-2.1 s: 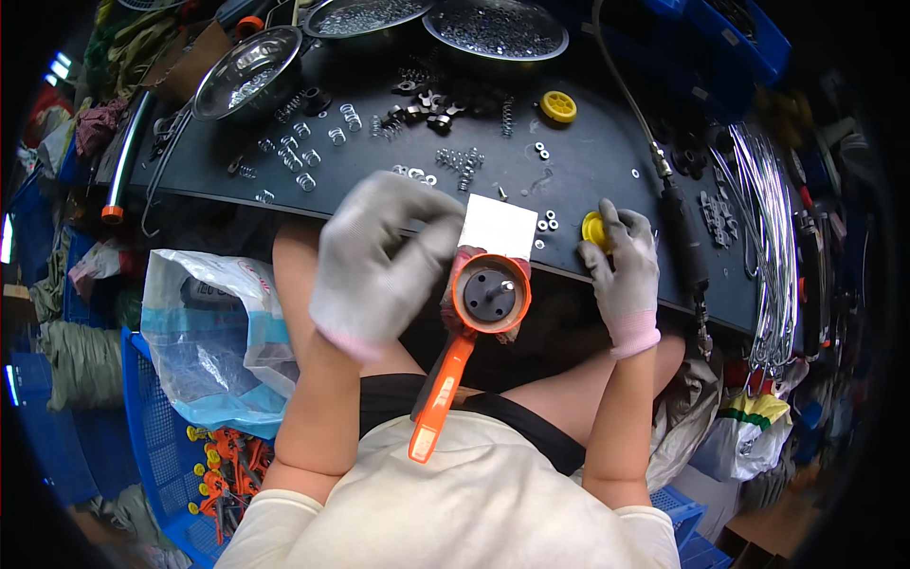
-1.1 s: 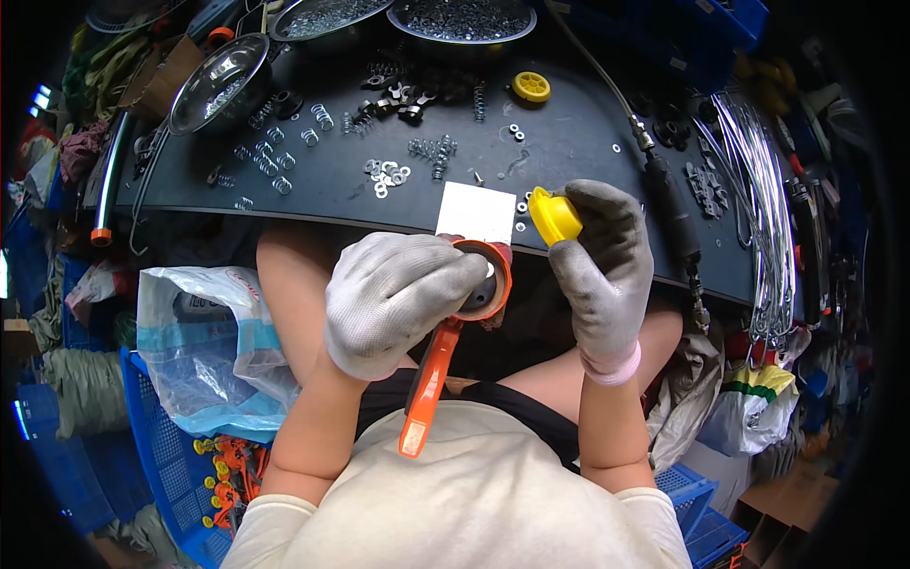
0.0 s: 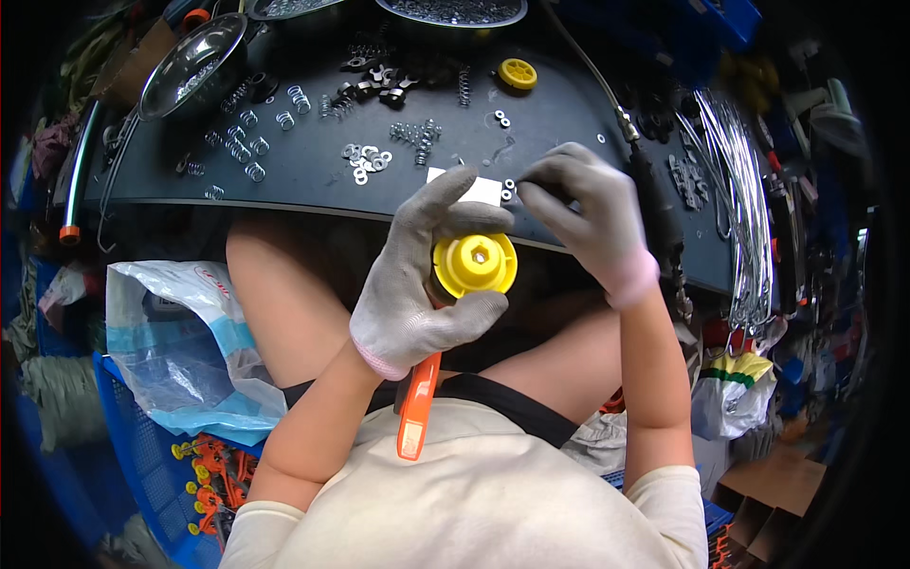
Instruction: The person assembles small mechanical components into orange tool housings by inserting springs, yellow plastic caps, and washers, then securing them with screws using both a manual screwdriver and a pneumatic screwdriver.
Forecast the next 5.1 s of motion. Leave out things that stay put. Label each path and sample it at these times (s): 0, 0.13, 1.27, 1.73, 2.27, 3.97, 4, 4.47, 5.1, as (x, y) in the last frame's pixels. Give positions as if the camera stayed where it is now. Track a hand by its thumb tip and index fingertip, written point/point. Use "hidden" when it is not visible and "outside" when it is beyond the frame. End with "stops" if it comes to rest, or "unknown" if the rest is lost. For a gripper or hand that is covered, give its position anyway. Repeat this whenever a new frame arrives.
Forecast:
orange caulking gun housing: (424, 373) (424, 373) (438, 343) (734, 552) hidden hidden hidden hidden hidden
yellow plastic cap: (476, 263) (477, 263) (491, 301) hidden hidden hidden hidden hidden hidden
orange caulking gun housing with grey grip: hidden hidden hidden hidden hidden hidden hidden (197, 398) (384, 334)
white and blue woven sack: (188, 346) (188, 346) (188, 346) (188, 346) (188, 346) (195, 361) (194, 373) (198, 365) (198, 365)
left hand: (502, 307)/(470, 177) (504, 312)/(468, 163) (439, 346)/(359, 206) (426, 320)/(416, 342) unknown
right hand: (529, 203)/(533, 187) (512, 269)/(514, 234) (468, 297)/(449, 253) (746, 505)/(758, 489) (163, 360)/(138, 324) (271, 388)/(236, 318) (272, 384)/(236, 314) (292, 492)/(233, 404) (400, 171)/(417, 166)

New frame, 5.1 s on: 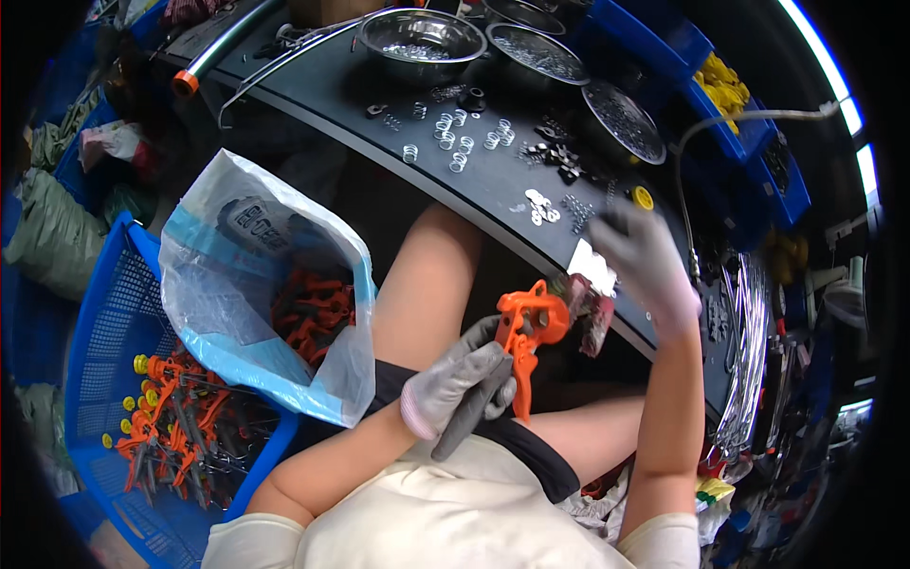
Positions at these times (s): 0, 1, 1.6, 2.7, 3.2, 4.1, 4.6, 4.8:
orange caulking gun housing with grey grip: (520, 339) (517, 344) (496, 339) (586, 339) (569, 345) (556, 335) (575, 318) (570, 316)
grey metal release tab: hidden hidden hidden hidden hidden hidden (592, 402) (573, 381)
small steel spring: hidden hidden hidden (582, 376) (553, 377) (537, 372) (566, 355) (569, 349)
left hand: (494, 341)/(520, 329) (492, 353)/(522, 347) (481, 349)/(505, 338) (568, 377)/(569, 351) (539, 380)/(551, 363) (546, 361)/(542, 359) (567, 347)/(564, 343) (557, 346)/(564, 341)
right hand: (588, 229)/(588, 232) (566, 130)/(564, 124) (541, 132)/(540, 118) (584, 383)/(589, 376) (563, 398)/(564, 385) (707, 341)/(717, 330) (614, 402)/(605, 387) (587, 385)/(573, 387)

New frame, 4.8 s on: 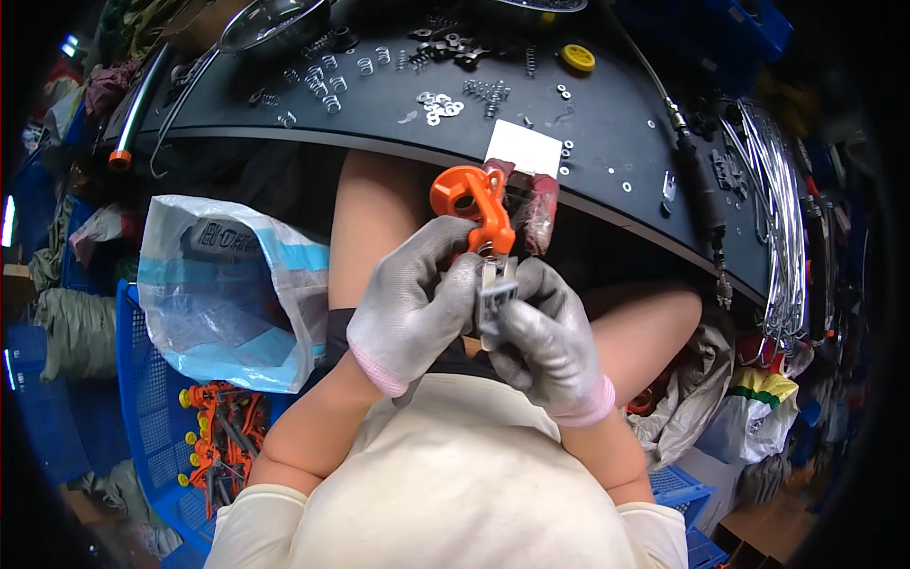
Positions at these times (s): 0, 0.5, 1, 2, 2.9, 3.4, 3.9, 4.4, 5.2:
orange caulking gun housing with grey grip: (479, 216) (458, 207) (428, 236) (537, 290) (551, 206) (506, 197) (487, 188) (546, 187) (542, 239)
hooked steel rod: hidden hidden hidden hidden (784, 376) (605, 323) (593, 321) (592, 263) hidden
grey metal release tab: (496, 296) (474, 263) (435, 293) hidden (551, 240) (518, 234) (510, 237) (576, 264) hidden
left hand: (469, 258)/(488, 248) (452, 256)/(458, 232) (450, 328)/(438, 263) (544, 359)/(574, 271) (559, 278)/(536, 195) (536, 273)/(494, 181) (503, 262)/(495, 179) (550, 280)/(590, 173) (559, 250)/(636, 129)
right hand: (509, 298)/(507, 303) (492, 259)/(492, 276) (485, 80)/(495, 83) (584, 338)/(586, 311) (751, 401)/(762, 349) (634, 409)/(631, 358) (597, 359)/(604, 310) (603, 280)/(580, 247) (604, 238)/(602, 205)

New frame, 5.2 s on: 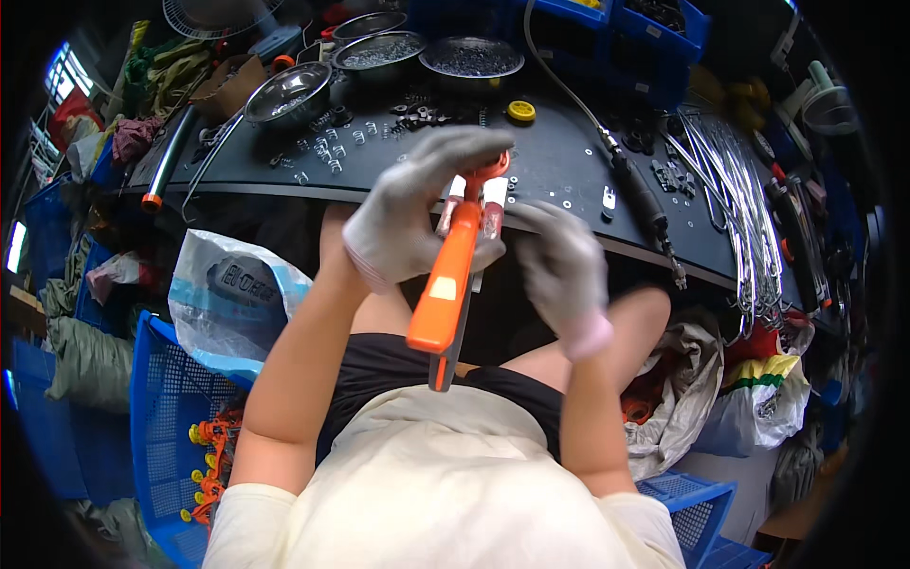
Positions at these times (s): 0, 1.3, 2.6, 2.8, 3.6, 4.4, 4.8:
orange caulking gun housing with grey grip: (464, 228) (464, 255) (464, 255) (464, 255) (464, 255) (464, 255) (454, 259)
orange plastic collar: hidden (720, 332) (539, 311) (540, 337) (554, 270) (555, 238) (478, 233)
flat black ring: hidden hidden (502, 270) (503, 302) (522, 224) (473, 241) (472, 233)
left hand: (490, 244)/(511, 144) (388, 113)/(396, 94) (390, 105)/(400, 84) (379, 94)/(394, 73) (472, 265)/(483, 222) (482, 291)/(461, 201) (487, 283)/(464, 194)
right hand: (542, 244)/(535, 217) (714, 310)/(718, 295) (520, 264)/(507, 271) (520, 296)/(503, 307) (530, 240)/(534, 226) (566, 249)/(560, 231) (500, 274)/(493, 246)

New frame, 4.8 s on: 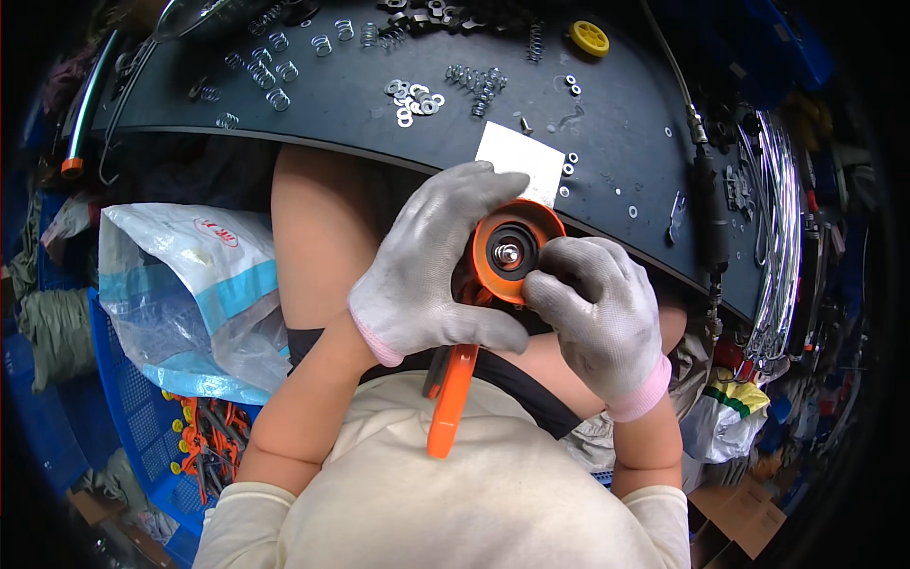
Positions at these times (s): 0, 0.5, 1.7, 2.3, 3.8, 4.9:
orange caulking gun housing with grey grip: (478, 296) (468, 326) (475, 324) (478, 314) (486, 322) (482, 335)
black pneumatic screwdriver: (710, 213) (710, 213) (710, 213) (710, 213) (710, 213) (790, 265)
orange plastic collar: (518, 250) (500, 269) (516, 264) (515, 266) (508, 256) (517, 257)
flat black ring: (510, 252) (482, 272) (512, 262) (512, 266) hidden hidden
black threaded plug: hidden hidden (540, 176) (494, 94) (511, 257) (518, 259)
left hand: (518, 333)/(509, 179) (480, 334)/(494, 223) (518, 308)/(530, 212) (519, 305)/(531, 222) (528, 303)/(526, 195) (528, 304)/(526, 199)
right hand: (536, 313)/(539, 284) (746, 176)/(747, 165) (542, 230)/(574, 217) (511, 121)/(501, 78) (570, 308)/(523, 275) (820, 248)/(801, 194)

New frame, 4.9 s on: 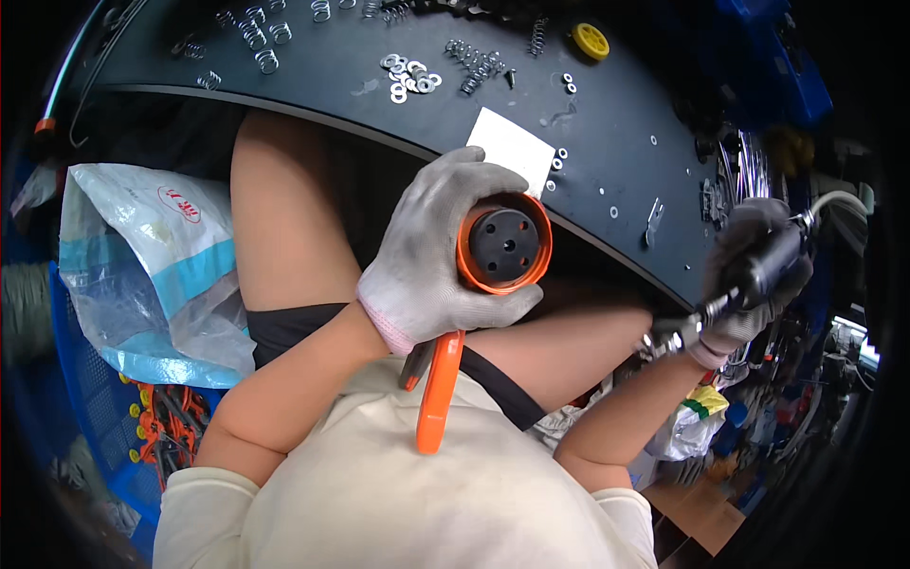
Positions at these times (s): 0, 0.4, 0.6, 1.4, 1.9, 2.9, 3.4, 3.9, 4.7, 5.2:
orange caulking gun housing with grey grip: (458, 320) (458, 321) (462, 323) (471, 318) (448, 329) (450, 294) (456, 262) (495, 266) (484, 286) (484, 286)
yellow plastic cap: (590, 41) (590, 41) (590, 41) (590, 41) (590, 41) (590, 41) (590, 41) (590, 41) (579, 41) (654, 92)
black pneumatic screwdriver: (761, 267) (710, 306) (712, 350) (746, 291) (767, 236) (778, 204) (686, 203) (686, 203) hidden hidden
black threaded plug: (505, 243) (497, 237) (499, 237) (501, 237) (471, 277) (498, 239) stops
left hand: (504, 290)/(511, 185) (507, 289)/(517, 183) (525, 286)/(518, 188) (522, 280)/(522, 183) (522, 275)/(519, 187) (505, 279)/(476, 178) (436, 262)/(431, 250) (447, 245)/(441, 234) (403, 108)/(370, 95) (413, 107)/(410, 107)
right hand: (788, 256)/(774, 206) (775, 302)/(759, 268) (781, 359)/(764, 312) (804, 296)/(786, 193) (747, 194)/(767, 73) (752, 192)/(761, 169) (503, 319)/(506, 256) (447, 297)/(436, 285) (580, 52)/(598, 25) (642, 102)/(659, 78)

